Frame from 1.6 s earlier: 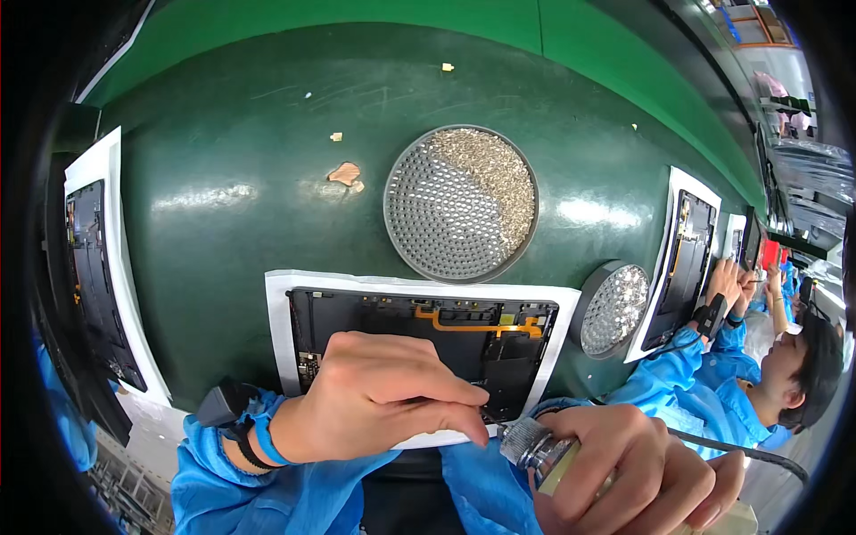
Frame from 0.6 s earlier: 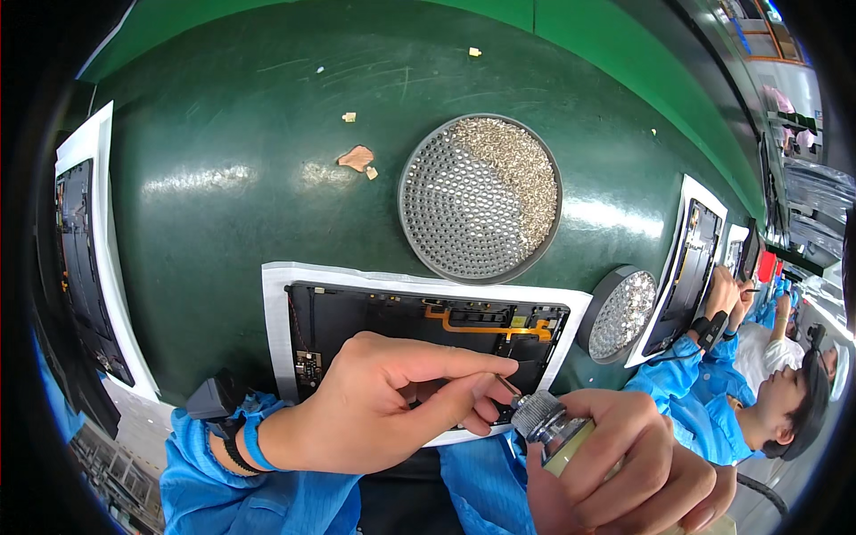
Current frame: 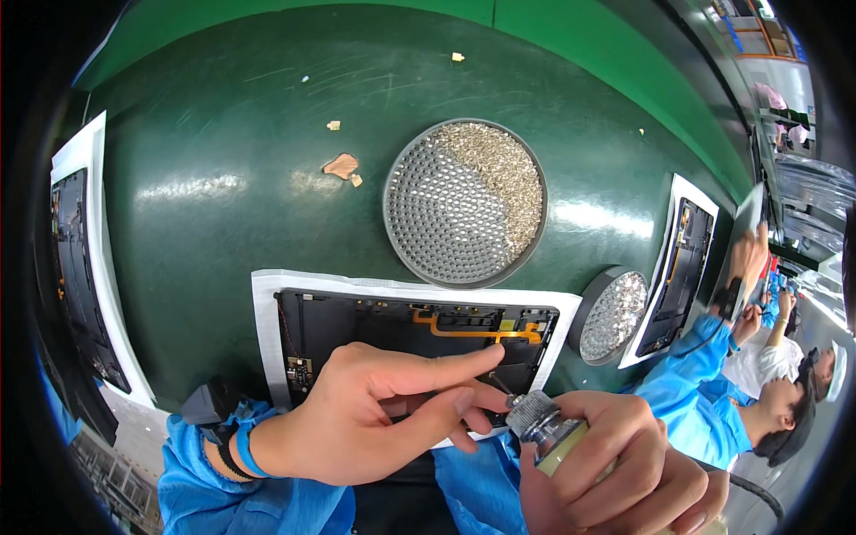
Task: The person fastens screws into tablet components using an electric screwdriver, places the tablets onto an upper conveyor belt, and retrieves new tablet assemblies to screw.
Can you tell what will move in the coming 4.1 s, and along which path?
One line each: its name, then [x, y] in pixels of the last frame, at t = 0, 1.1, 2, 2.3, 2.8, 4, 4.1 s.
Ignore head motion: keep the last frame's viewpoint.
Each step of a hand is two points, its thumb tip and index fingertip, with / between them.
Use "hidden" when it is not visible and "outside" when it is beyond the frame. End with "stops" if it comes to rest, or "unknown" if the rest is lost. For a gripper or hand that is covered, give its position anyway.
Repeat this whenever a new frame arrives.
cream electric screwdriver: [591, 464] [641, 382] [676, 454] [641, 423] [628, 392] [577, 324] [582, 334]
black tablet assembly on white sheet: [417, 350] [417, 350] [417, 350] [411, 363] [420, 364] [407, 363] [407, 364]
left hand: [458, 398]/[508, 359] [437, 398]/[462, 377] [404, 406]/[428, 371] [387, 336]/[404, 310] [383, 355]/[409, 318] [401, 354]/[413, 321] [401, 353]/[413, 321]
right hand: outside/[727, 504] [634, 466]/[698, 365] outside/[762, 448] outside/[754, 425] outside/[757, 383] [592, 533]/[727, 289] outside/[730, 306]

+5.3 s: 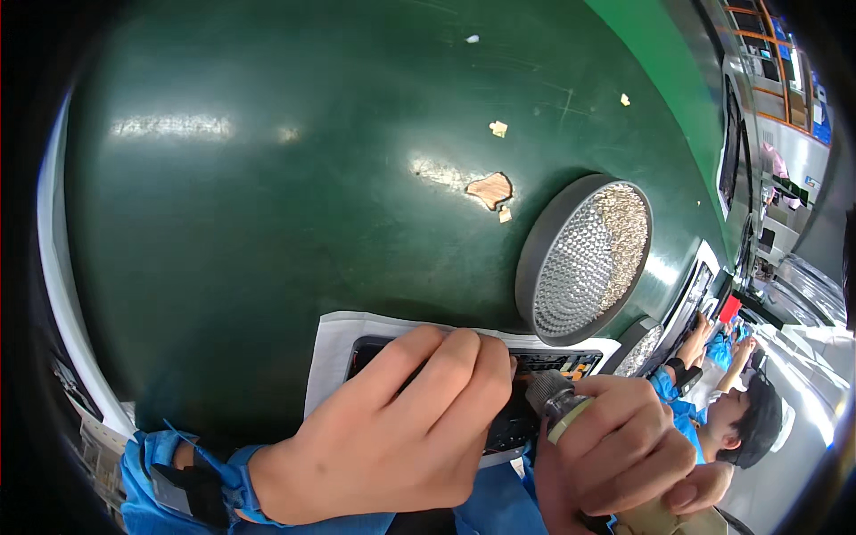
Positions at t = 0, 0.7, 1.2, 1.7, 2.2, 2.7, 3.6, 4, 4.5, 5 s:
cream electric screwdriver: [622, 468] [674, 424] [672, 426] [667, 426] [627, 471] [633, 469] [669, 371] [744, 322] stops
black tablet assembly on white sheet: [471, 399] [474, 402] [469, 402] [467, 401] [472, 398] [468, 398] [472, 427] [450, 378] [441, 138] hidden
left hand: [473, 393]/[484, 369] [463, 404]/[500, 367] [458, 405]/[495, 367] [466, 402]/[498, 372] [484, 389]/[497, 354] [485, 391]/[495, 351] [333, 456]/[333, 414] [317, 398]/[302, 365] unknown
right hand: outside/[701, 485] [702, 525]/[770, 399] [685, 524]/[762, 409] [679, 530]/[762, 416] outside/[730, 486] outside/[673, 479] [589, 449]/[657, 408] [544, 391]/[558, 383] [711, 288]/[712, 270] unknown

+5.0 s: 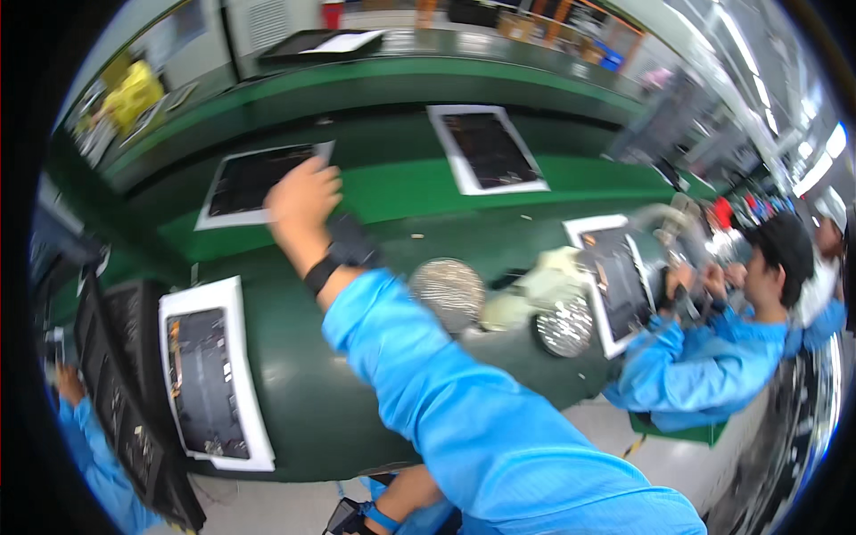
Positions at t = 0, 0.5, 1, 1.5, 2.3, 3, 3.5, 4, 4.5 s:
black tablet assembly on white sheet: [265, 182] [239, 193] stops
black tablet assembly on white sheet: [488, 148] [488, 148] [488, 148] [488, 148] [488, 148] [456, 163] [407, 161] [386, 370] [451, 412]
left hand: [451, 484]/[455, 468] [497, 442]/[502, 426] [457, 426]/[460, 411] [473, 469]/[475, 451] [482, 424]/[494, 413] [469, 394]/[473, 385] [440, 355]/[439, 334] [324, 437]/[301, 382] [380, 422]/[378, 391]
right hand: [303, 179]/[318, 171] [432, 474]/[437, 465] [419, 391]/[428, 385] [560, 362]/[605, 313] [527, 350]/[600, 311] [482, 154]/[497, 155] [445, 160]/[448, 160] [456, 396]/[458, 394] [526, 380]/[543, 385]

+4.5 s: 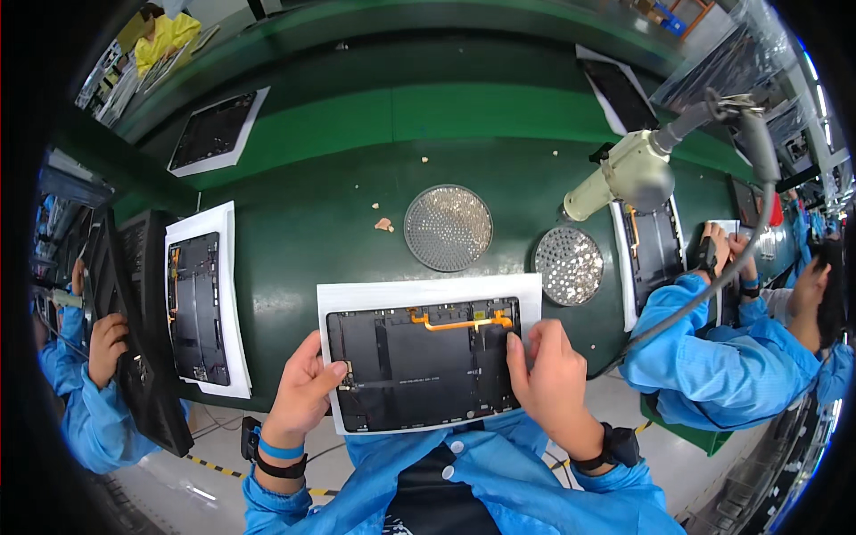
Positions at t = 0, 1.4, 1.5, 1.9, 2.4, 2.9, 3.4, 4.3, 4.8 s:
cream electric screwdriver: [618, 174] [652, 291] [628, 289] [613, 278] [605, 270] [580, 295] [557, 283] [545, 277] [529, 267]
black tablet assembly on white sheet: [424, 364] [447, 347] [444, 347] [447, 350] [445, 350] [443, 346] [444, 346] [431, 348] [432, 350]
left hand: [346, 366]/[350, 330] [415, 326]/[414, 287] [416, 328]/[416, 288] [409, 331]/[414, 290] [405, 332]/[409, 292] [417, 328]/[416, 292] [416, 336]/[419, 289] [400, 330]/[406, 303] [399, 338]/[408, 305]
right hand: [515, 339]/[533, 349] [616, 265]/[683, 248] [600, 291]/[655, 261] [595, 282]/[638, 246] [584, 264]/[624, 234] [551, 315]/[603, 261] [508, 292]/[583, 237] [476, 296]/[564, 225] [497, 295]/[535, 200]

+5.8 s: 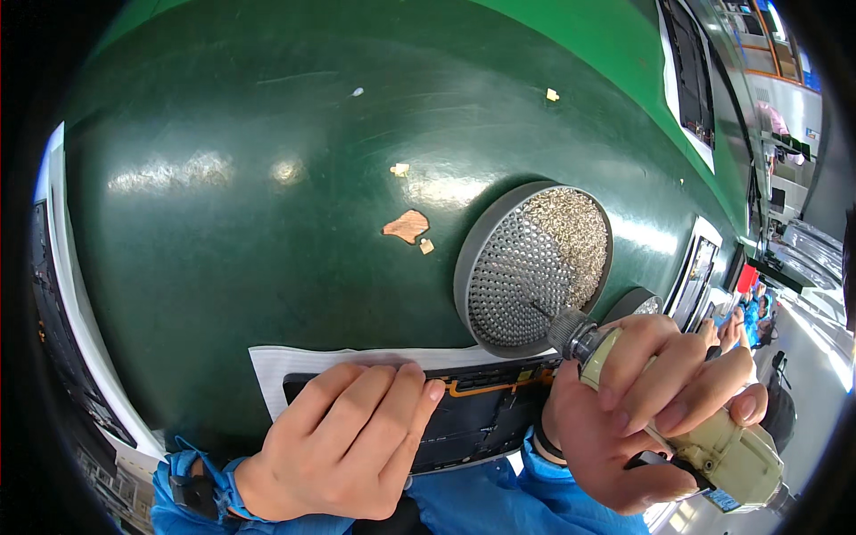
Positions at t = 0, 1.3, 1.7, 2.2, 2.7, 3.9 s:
cream electric screwdriver: [675, 415] [565, 485] [547, 490] [685, 465] [683, 408] [573, 494]
left hand: [419, 407]/[412, 387] [418, 410]/[428, 384] [422, 409]/[423, 387] [392, 433]/[425, 390] [385, 419]/[434, 386] [423, 408]/[413, 388]
right hand: [659, 530]/[746, 395] outside outside outside/[740, 461] [672, 522]/[748, 392] outside/[633, 516]

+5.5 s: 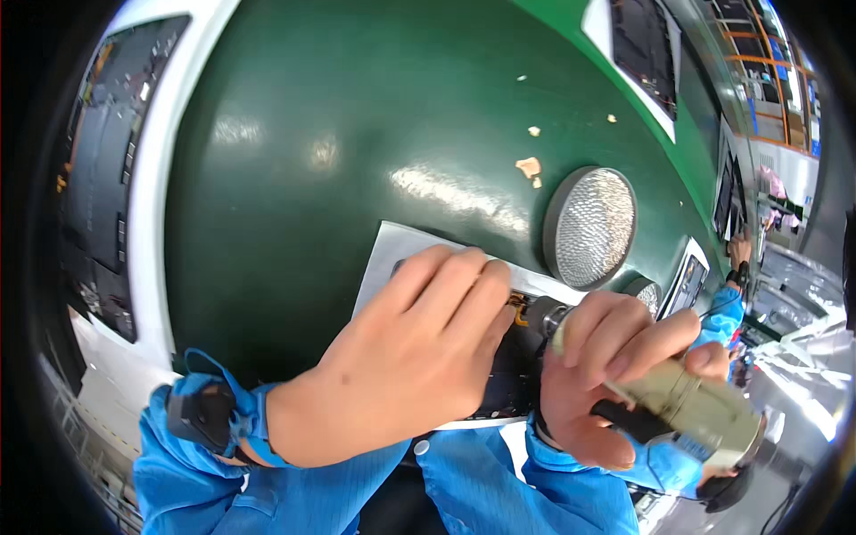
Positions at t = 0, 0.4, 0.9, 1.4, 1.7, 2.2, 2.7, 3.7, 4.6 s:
black tablet assembly on white sheet: [471, 341] [491, 365] [530, 388] hidden hidden hidden hidden hidden hidden
black tablet assembly on white sheet: [643, 47] [643, 47] [643, 47] [643, 47] [643, 47] outside outside [450, 364] [465, 335]
left hand: [485, 345]/[491, 322] [359, 374]/[349, 294] [352, 351]/[336, 300] [340, 331]/[346, 323] [347, 329]/[361, 314] [347, 335]/[361, 321] [417, 309]/[447, 214] [345, 398]/[361, 321] [343, 327]/[332, 264]
right hand: [610, 501]/[726, 367] [586, 363]/[627, 348] [606, 373]/[606, 366] outside outside [623, 34]/[630, 33] [647, 70]/[626, 80] [573, 365]/[555, 377] [562, 350]/[580, 344]

